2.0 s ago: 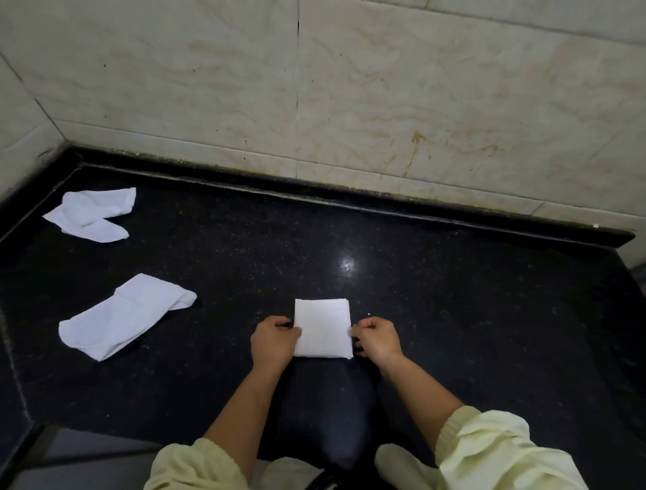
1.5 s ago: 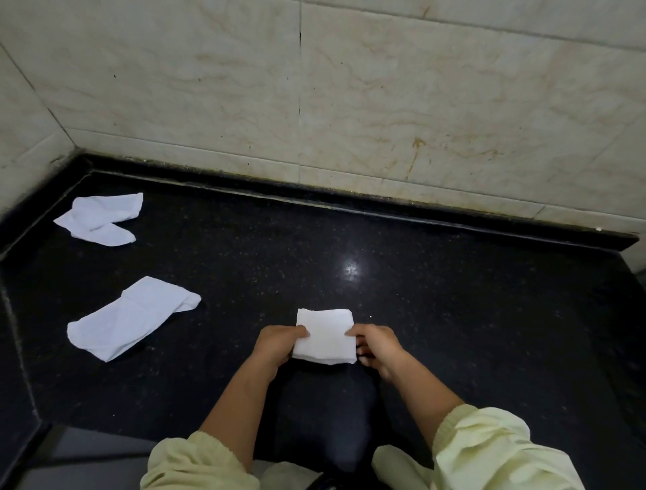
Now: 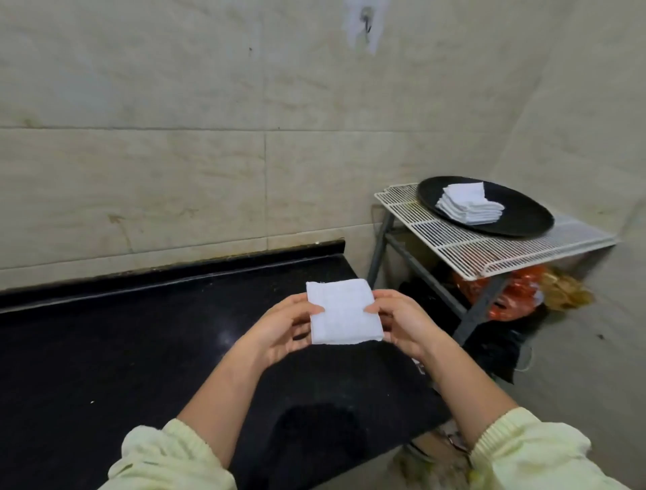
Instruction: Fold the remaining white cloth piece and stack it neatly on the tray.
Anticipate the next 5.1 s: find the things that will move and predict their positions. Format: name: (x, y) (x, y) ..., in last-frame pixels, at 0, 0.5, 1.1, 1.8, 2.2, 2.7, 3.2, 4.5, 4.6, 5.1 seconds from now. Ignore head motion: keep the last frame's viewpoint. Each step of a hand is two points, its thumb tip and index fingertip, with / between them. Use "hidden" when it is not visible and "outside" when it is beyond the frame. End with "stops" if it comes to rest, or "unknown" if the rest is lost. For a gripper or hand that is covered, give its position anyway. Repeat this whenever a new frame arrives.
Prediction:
white cloth: (344, 312) (462, 233) (526, 181) (540, 190) (531, 200) (534, 201) (547, 197) hidden hidden hidden
left hand: (323, 312)/(323, 295) (433, 236)/(431, 222) (499, 184)/(497, 177) (510, 190)/(496, 173) (495, 200)/(492, 191) (502, 197)/(499, 189) (450, 187)/(442, 181) outside outside outside
right hand: (365, 311)/(363, 295) (473, 239)/(467, 225) (530, 189)/(526, 182) (533, 198)/(536, 192) (525, 207)/(526, 200) (523, 200)/(525, 196) (474, 181)/(472, 176) outside outside outside

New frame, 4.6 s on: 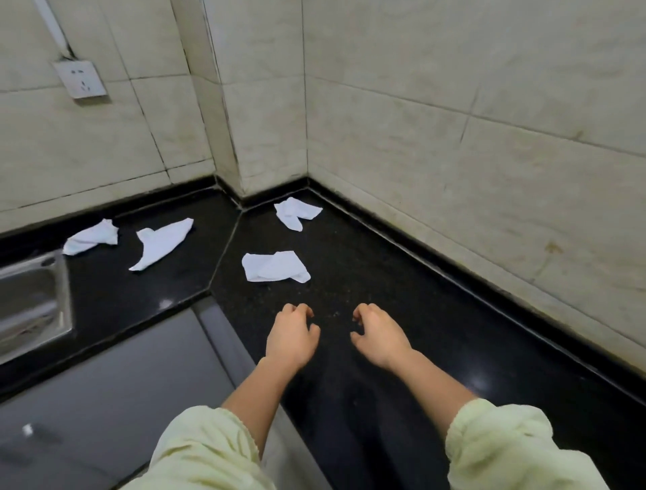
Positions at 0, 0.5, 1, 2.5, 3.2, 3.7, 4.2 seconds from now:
white cloth: (276, 267) (276, 267) (273, 265) (367, 250) (353, 323) (359, 324) (359, 325)
left hand: (313, 320)/(310, 310) (261, 278)/(262, 270) (241, 269)/(250, 261) (327, 236)/(331, 238) (321, 300)/(314, 307) (333, 290)/(320, 291) (331, 289)/(317, 294)
right hand: (350, 329)/(353, 313) (301, 283)/(305, 278) (264, 275)/(268, 265) (400, 250)/(403, 251) (382, 340)/(388, 341) (400, 326)/(405, 324) (403, 324)/(412, 327)

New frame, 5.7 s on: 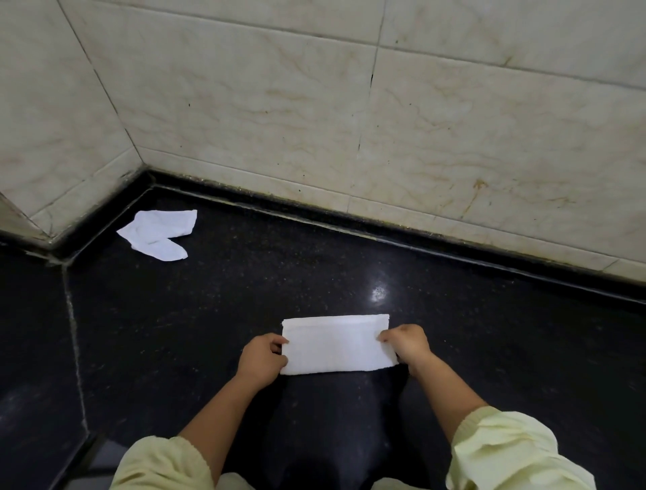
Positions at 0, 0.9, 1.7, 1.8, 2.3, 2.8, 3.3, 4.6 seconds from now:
white cloth: (337, 345) (305, 342) (306, 343) (307, 343) (308, 344) (309, 345) (309, 343) (577, 391)
left hand: (280, 361)/(286, 342) (280, 364)/(287, 340) (291, 348)/(275, 335) (291, 354)/(278, 337) (289, 360)/(278, 337) (289, 361)/(278, 338) (297, 343)/(288, 349) (533, 379)/(537, 352)
right hand: (379, 338)/(385, 342) (298, 340)/(303, 337) (338, 338)/(339, 336) (327, 356)/(339, 349) (328, 368)/(340, 364) (345, 379)/(345, 373) (329, 345)/(334, 345) (598, 404)/(595, 383)

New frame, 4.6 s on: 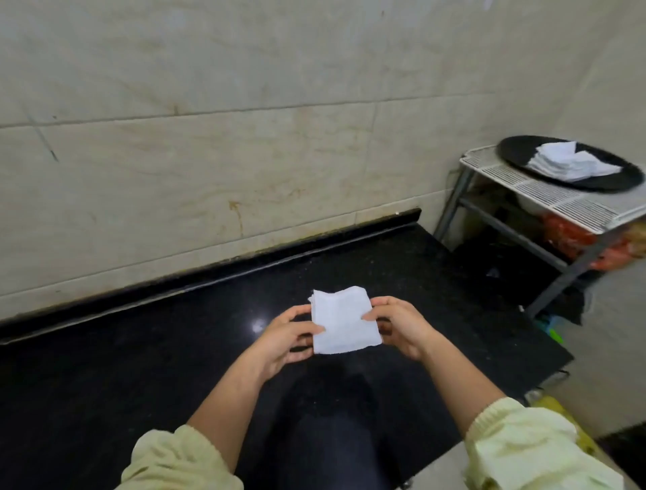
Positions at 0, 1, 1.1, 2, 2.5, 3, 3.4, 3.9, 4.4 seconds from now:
white cloth: (344, 321) (626, 219) (636, 200) outside (625, 151) (631, 149) outside hidden hidden
left hand: (324, 330)/(321, 309) (588, 226)/(584, 208) (597, 207)/(596, 192) (618, 139)/(617, 135) (590, 159)/(577, 145) (593, 152)/(586, 146) (565, 150)/(554, 148) (477, 272)/(460, 267) (307, 389)/(284, 387)
right hand: (363, 320)/(361, 306) (624, 222)/(613, 210) (632, 205)/(622, 193) (643, 138)/(645, 131) (613, 158)/(616, 152) (617, 152)/(617, 147) (589, 146)/(583, 143) (497, 247)/(487, 238) (334, 352)/(319, 336)

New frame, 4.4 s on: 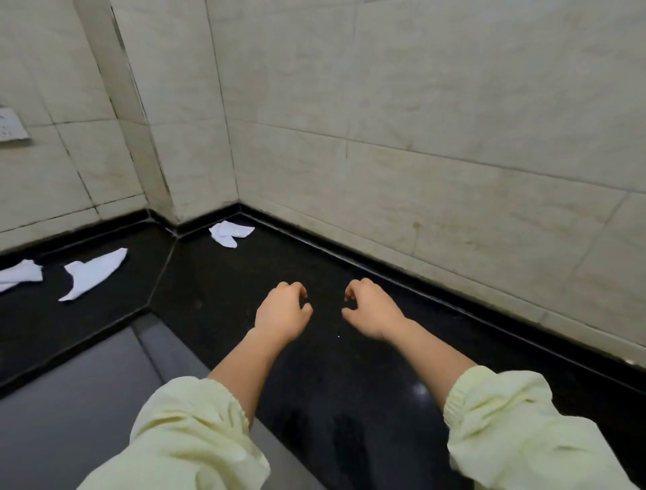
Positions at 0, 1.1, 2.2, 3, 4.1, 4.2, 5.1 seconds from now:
white cloth: (229, 232) (229, 232) (226, 230) (285, 253) (291, 308) (292, 307) (304, 309)
left hand: (308, 299)/(304, 291) (209, 233)/(209, 230) (223, 219)/(219, 221) (256, 229)/(256, 226) (251, 310)/(254, 314) (250, 309)/(257, 311) (279, 280)/(276, 287)
right hand: (341, 307)/(346, 294) (227, 236)/(233, 233) (234, 234)/(237, 234) (308, 237)/(305, 236) (309, 333)/(311, 335) (312, 330)/(314, 331) (336, 299)/(336, 306)

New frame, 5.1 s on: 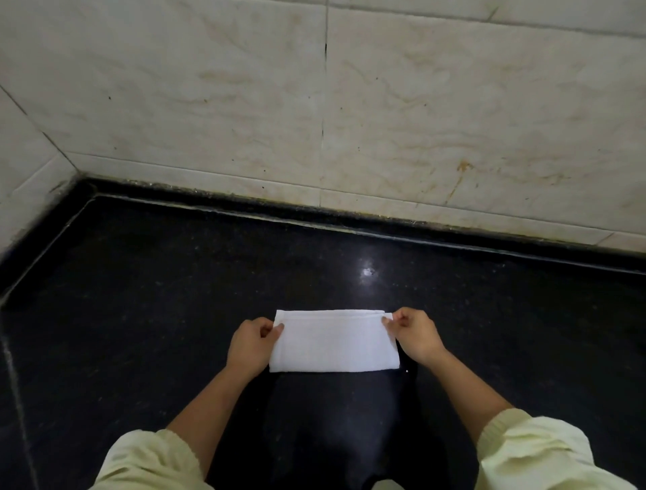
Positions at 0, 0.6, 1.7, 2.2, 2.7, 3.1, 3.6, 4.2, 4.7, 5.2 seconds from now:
white cloth: (334, 341) (332, 335) (331, 340) (328, 339) (308, 341) (290, 335) (292, 334) (293, 340) stops
left hand: (279, 323)/(277, 333) (278, 312)/(272, 322) (287, 361)/(279, 343) (287, 360)/(279, 343) (275, 356)/(277, 338) (273, 355)/(276, 339) (264, 332)/(273, 338) (276, 348)/(271, 338) (277, 350)/(271, 339) (283, 338)/(271, 344)
right hand: (385, 318)/(389, 328) (382, 311)/(389, 322) (384, 354)/(400, 341) (382, 334)/(385, 341) (342, 325)/(346, 320) (293, 337)/(295, 330) (277, 344)/(279, 339) (315, 369)/(329, 357) (334, 369)/(339, 370) (321, 340)/(325, 338)

